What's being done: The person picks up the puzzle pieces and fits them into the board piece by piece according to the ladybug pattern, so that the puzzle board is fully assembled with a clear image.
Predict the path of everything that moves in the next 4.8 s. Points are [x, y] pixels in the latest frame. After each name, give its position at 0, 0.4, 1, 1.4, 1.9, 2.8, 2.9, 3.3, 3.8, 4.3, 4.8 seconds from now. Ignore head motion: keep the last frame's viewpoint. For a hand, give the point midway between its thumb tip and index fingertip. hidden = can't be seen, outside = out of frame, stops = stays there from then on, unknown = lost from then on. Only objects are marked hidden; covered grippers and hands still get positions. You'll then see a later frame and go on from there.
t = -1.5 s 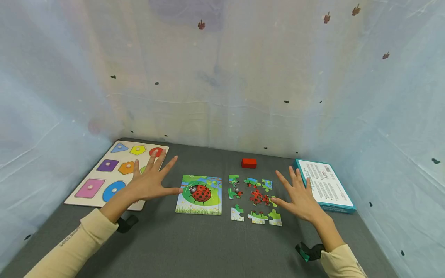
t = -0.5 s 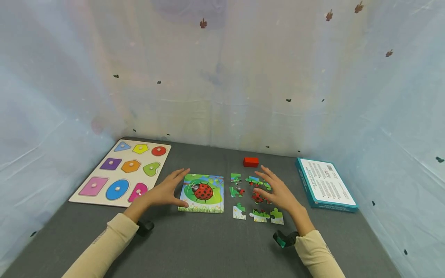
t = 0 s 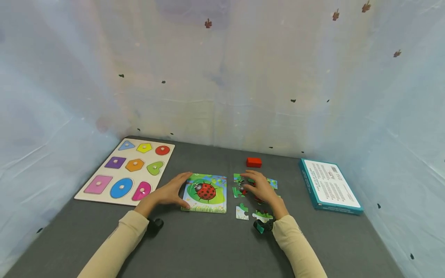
green leaf corner puzzle piece: [238, 178] [238, 178] [238, 178] [223, 176] [201, 183] [195, 178] stops
right hand: [239, 182] [234, 180] [234, 181] [219, 179] [196, 186] [190, 185] [191, 184] [195, 184] [194, 183] [195, 183] [224, 176]

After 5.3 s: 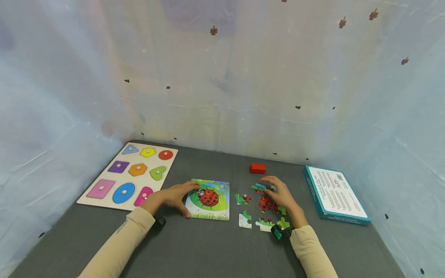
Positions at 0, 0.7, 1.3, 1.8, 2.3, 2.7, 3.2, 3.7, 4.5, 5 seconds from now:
blue and green edge puzzle piece: [259, 188] [260, 187] [240, 182] [210, 185] [206, 186] [206, 185] [206, 185] [207, 184] stops
right hand: [259, 187] [258, 190] [237, 185] [214, 190] [207, 192] [206, 191] [205, 191] [207, 190] [221, 187] [265, 187]

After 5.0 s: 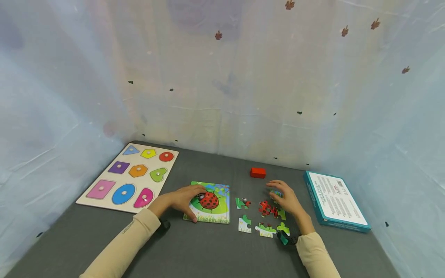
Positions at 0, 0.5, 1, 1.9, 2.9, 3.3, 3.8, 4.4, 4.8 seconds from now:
blue sky corner puzzle piece: [276, 195] [276, 196] [275, 194] [225, 192] [223, 191] stops
left hand: [199, 207] [199, 207] [200, 207] [201, 207] [211, 206] [211, 207] [207, 206] [191, 206] [191, 206]
right hand: [266, 191] [276, 198] [274, 196] [225, 193] [219, 194] [218, 194] [218, 194] [219, 194] [236, 194]

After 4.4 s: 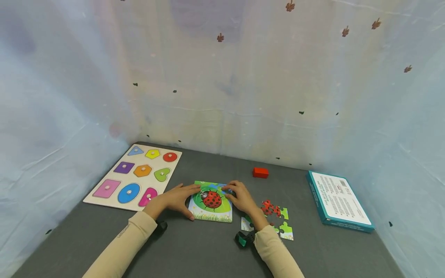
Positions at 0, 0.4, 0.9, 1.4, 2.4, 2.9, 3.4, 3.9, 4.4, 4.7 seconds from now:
ladybug head puzzle piece: [244, 202] [244, 202] [245, 202] [240, 198] [202, 197] stops
left hand: [195, 205] [194, 205] [195, 203] [195, 203] [195, 203] [196, 197] [196, 195] [196, 195] [196, 195] [197, 201]
right hand: [221, 193] [239, 194] [243, 204] [236, 200] [200, 195] [199, 201] stops

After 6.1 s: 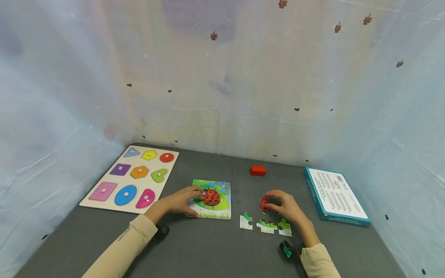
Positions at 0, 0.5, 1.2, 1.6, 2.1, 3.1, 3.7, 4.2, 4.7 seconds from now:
red spotted center puzzle piece: [265, 205] [267, 205] [242, 195] [211, 197] stops
right hand: [263, 202] [263, 207] [240, 198] [212, 200] [208, 200] [207, 200] [207, 201] [227, 194] [262, 198]

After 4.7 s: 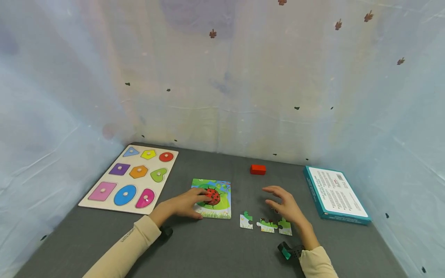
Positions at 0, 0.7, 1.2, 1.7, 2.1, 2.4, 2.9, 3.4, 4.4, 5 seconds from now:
red and green edge puzzle piece: [280, 208] [280, 209] [280, 209] [268, 198] [249, 191] [237, 190] [227, 195] [222, 199] stops
right hand: [262, 197] [280, 209] [279, 209] [268, 200] [249, 193] [238, 192] [226, 196] [220, 200] stops

